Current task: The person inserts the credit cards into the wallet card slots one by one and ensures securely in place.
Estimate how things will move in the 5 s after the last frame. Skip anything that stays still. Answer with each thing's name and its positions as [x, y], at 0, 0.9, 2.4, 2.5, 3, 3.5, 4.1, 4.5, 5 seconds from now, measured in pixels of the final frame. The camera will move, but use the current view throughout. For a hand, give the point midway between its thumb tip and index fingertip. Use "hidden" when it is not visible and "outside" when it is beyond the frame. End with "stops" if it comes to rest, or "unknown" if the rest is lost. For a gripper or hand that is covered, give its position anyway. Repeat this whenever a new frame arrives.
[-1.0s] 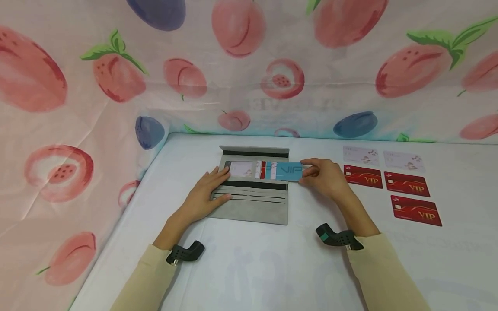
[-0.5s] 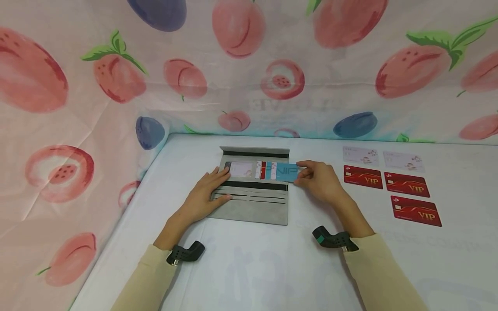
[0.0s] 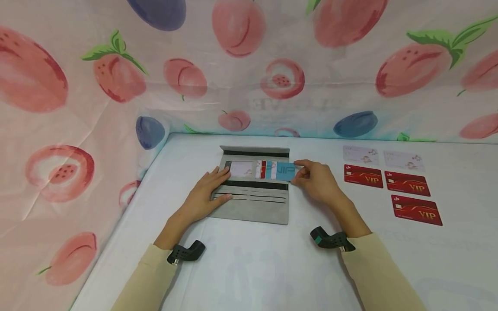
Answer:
right hand: [295, 171] [287, 170] [279, 170] [279, 170] [281, 170] [279, 172] [310, 170] [350, 180] [400, 199]

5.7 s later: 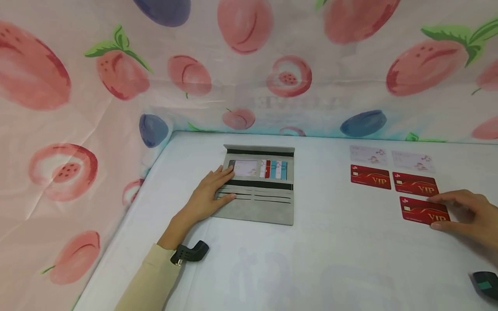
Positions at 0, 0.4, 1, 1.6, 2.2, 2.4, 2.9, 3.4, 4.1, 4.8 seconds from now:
red VIP card: [425, 212] [426, 211] [432, 212] [430, 206] [410, 188] [398, 177] [353, 166] [327, 159] [308, 168] [304, 171]
right hand: [428, 210] [430, 211] [433, 210] [440, 199] [424, 184] [413, 177] [365, 165] [337, 155] [316, 165] [311, 170]

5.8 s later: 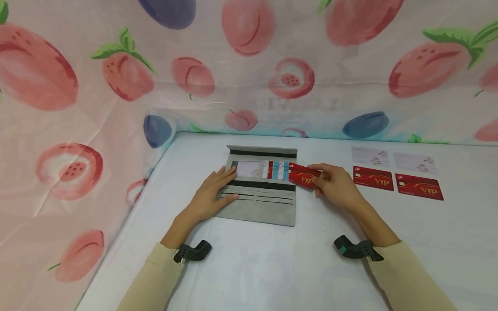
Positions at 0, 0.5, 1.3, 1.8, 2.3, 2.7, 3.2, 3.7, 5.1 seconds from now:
red VIP card: [305, 176] [303, 174] [302, 172] [302, 172] [299, 173] [297, 172] [297, 173] [295, 171] [292, 172]
right hand: [311, 173] [311, 169] [311, 172] [311, 173] [305, 173] [302, 173] [305, 172] [300, 171] [292, 171]

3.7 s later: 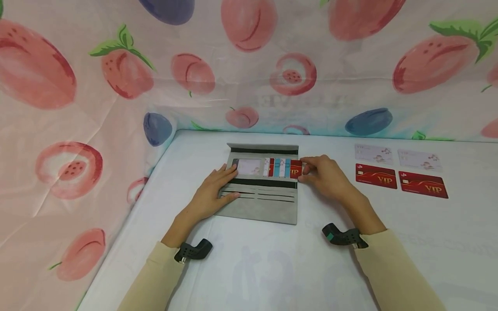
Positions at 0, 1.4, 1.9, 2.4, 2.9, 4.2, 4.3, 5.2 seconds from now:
right hand: [301, 169] [293, 169] [295, 170] [294, 171] [296, 169] [396, 175] [396, 176] [393, 181]

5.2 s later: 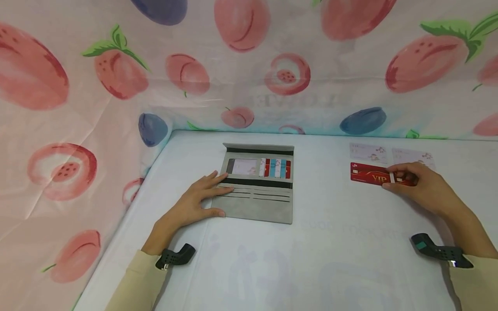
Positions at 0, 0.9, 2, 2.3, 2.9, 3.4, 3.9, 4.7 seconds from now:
red VIP card: [370, 175] [370, 175] [372, 173] [373, 173] [355, 164] [324, 161] [290, 163] [256, 168]
right hand: [387, 179] [387, 181] [391, 172] [390, 168] [373, 164] [339, 160] [305, 165] [270, 170]

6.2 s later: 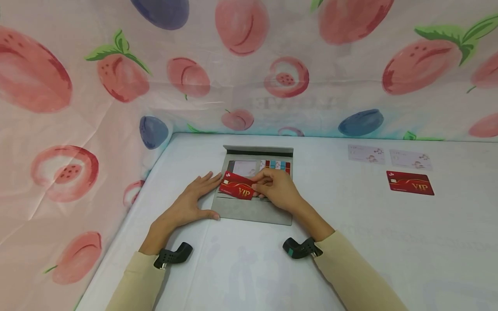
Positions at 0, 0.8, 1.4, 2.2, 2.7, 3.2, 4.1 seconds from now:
red VIP card: [238, 186] [235, 190] [235, 192] [234, 195] stops
right hand: [252, 184] [248, 187] [247, 188] [246, 194] stops

